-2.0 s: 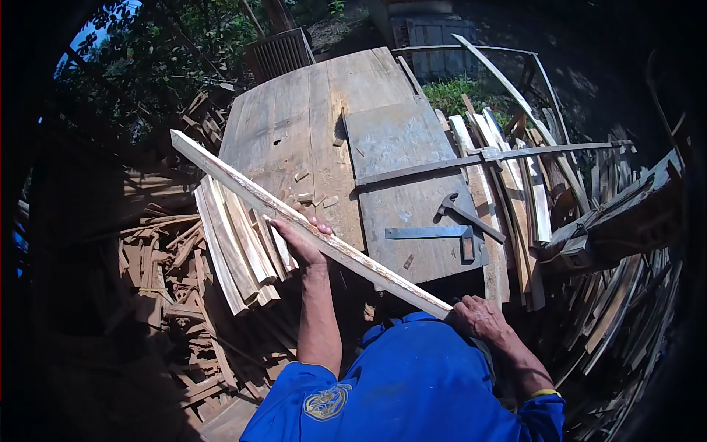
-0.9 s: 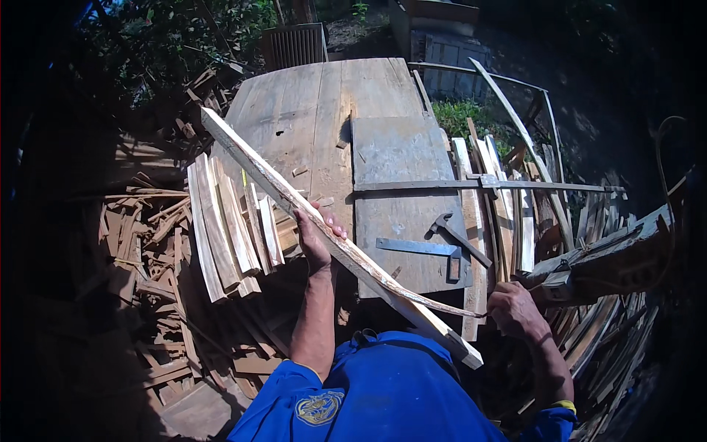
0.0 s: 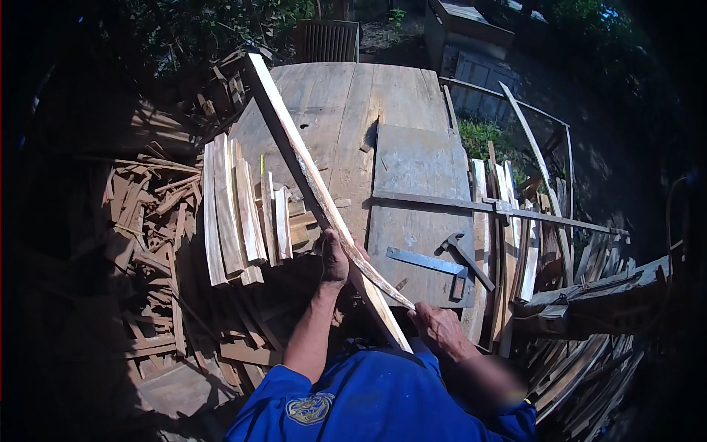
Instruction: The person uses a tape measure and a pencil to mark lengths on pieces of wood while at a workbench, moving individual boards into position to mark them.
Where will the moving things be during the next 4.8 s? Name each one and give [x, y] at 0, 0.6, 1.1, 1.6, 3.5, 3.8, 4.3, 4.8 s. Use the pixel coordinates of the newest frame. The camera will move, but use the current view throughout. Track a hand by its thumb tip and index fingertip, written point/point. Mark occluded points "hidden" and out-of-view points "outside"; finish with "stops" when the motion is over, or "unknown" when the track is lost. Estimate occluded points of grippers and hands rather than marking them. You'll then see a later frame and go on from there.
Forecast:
long pale wooden board: [329, 215] [286, 234] [300, 244] [330, 245] [385, 221] [393, 218] [388, 217] [373, 206]
thin bark strip: [381, 283] [436, 317] [467, 420] hidden hidden hidden hidden hidden
left hand: [322, 235]/[349, 236] [285, 234]/[304, 233] [272, 213]/[280, 208] [295, 215]/[312, 212] [326, 210]/[331, 215] [324, 207]/[330, 210] [324, 206]/[329, 214] [337, 195]/[332, 202]
right hand: [413, 316]/[424, 317] [508, 357]/[520, 354] outside [455, 342]/[469, 312] [459, 230]/[456, 215] [457, 226]/[456, 210] [456, 223]/[450, 208] [455, 220]/[452, 207]

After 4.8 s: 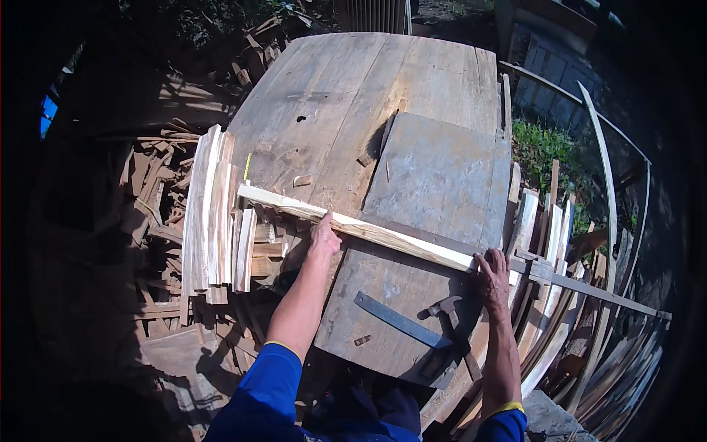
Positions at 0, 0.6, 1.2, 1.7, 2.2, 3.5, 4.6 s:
long pale wooden board: [370, 232] [374, 223] [416, 239] [424, 239] [416, 236] [400, 227] [430, 245]
grey sliding saw table with fence: [425, 238] [425, 238] [439, 231] [442, 226] [442, 226] [434, 228] [424, 235]
left hand: [330, 209]/[329, 214] [332, 208]/[336, 212] [443, 263]/[445, 222] [432, 256]/[438, 218] [423, 255]/[425, 213] [434, 252]/[429, 215] [436, 261]/[427, 224]
right hand: [479, 274]/[480, 256] [473, 268]/[477, 248] [473, 268]/[476, 251] [469, 264]/[465, 246] [468, 263]/[467, 242] [460, 263]/[484, 240] [460, 269]/[483, 245]

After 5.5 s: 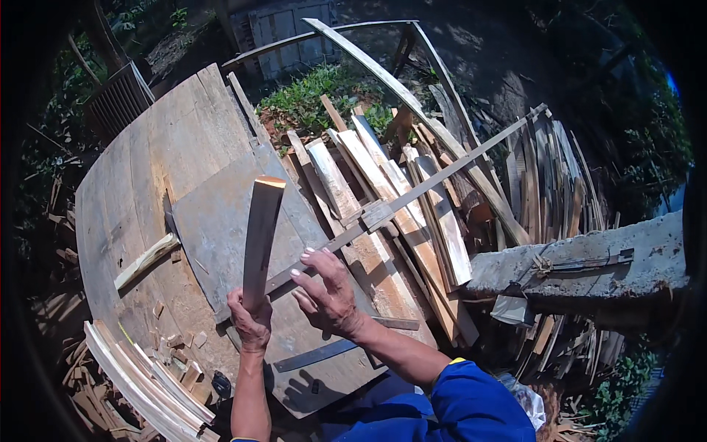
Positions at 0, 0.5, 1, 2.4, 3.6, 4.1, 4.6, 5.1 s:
long pale wooden board: [260, 249] [228, 294] [257, 322] [284, 294] [275, 268] [273, 267] [271, 271] [253, 230]
grey sliding saw table with fence: [271, 276] [271, 276] [271, 276] [271, 276] [271, 276] [271, 276] [272, 280] [257, 243]
left hand: [266, 301]/[243, 291] [229, 292]/[216, 291] [210, 337]/[206, 337] [219, 334]/[222, 330] [199, 311]/[214, 313] [278, 296]/[250, 271] [279, 295]/[252, 270] [259, 252]/[235, 227]
right hand: [299, 295]/[294, 274] [271, 315]/[255, 284] [318, 314]/[305, 294] [302, 288]/[285, 282] [276, 274]/[273, 259] [277, 278]/[276, 262] [360, 213]/[350, 210] [341, 171]/[333, 172]

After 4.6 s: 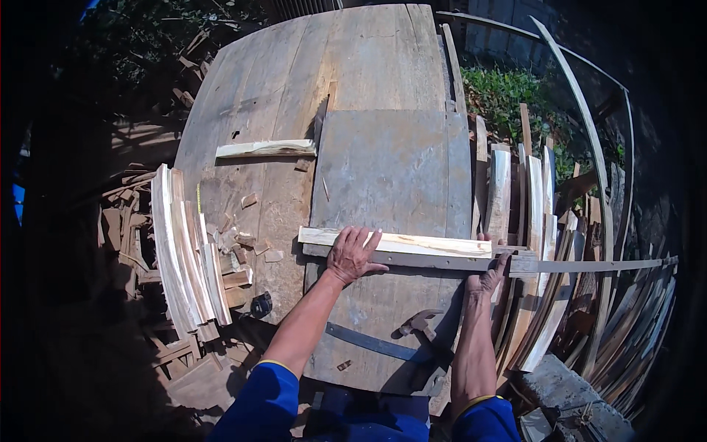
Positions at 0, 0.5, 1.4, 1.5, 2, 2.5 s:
long pale wooden board: [395, 243] [404, 192] [406, 157] [407, 155] [409, 150] [410, 135]
grey sliding saw table with fence: [387, 249] [396, 205] [398, 173] [400, 173] [400, 171] [401, 152]
left hand: [386, 271]/[379, 231] [397, 218]/[390, 179] [401, 179]/[392, 143] [402, 177]/[394, 142] [404, 173]/[395, 138] [393, 161]/[384, 126]
right hand: [510, 252]/[501, 240] [519, 199]/[508, 192] [516, 159]/[505, 159] [517, 157]/[506, 157] [519, 153]/[507, 152] [502, 140]/[495, 137]

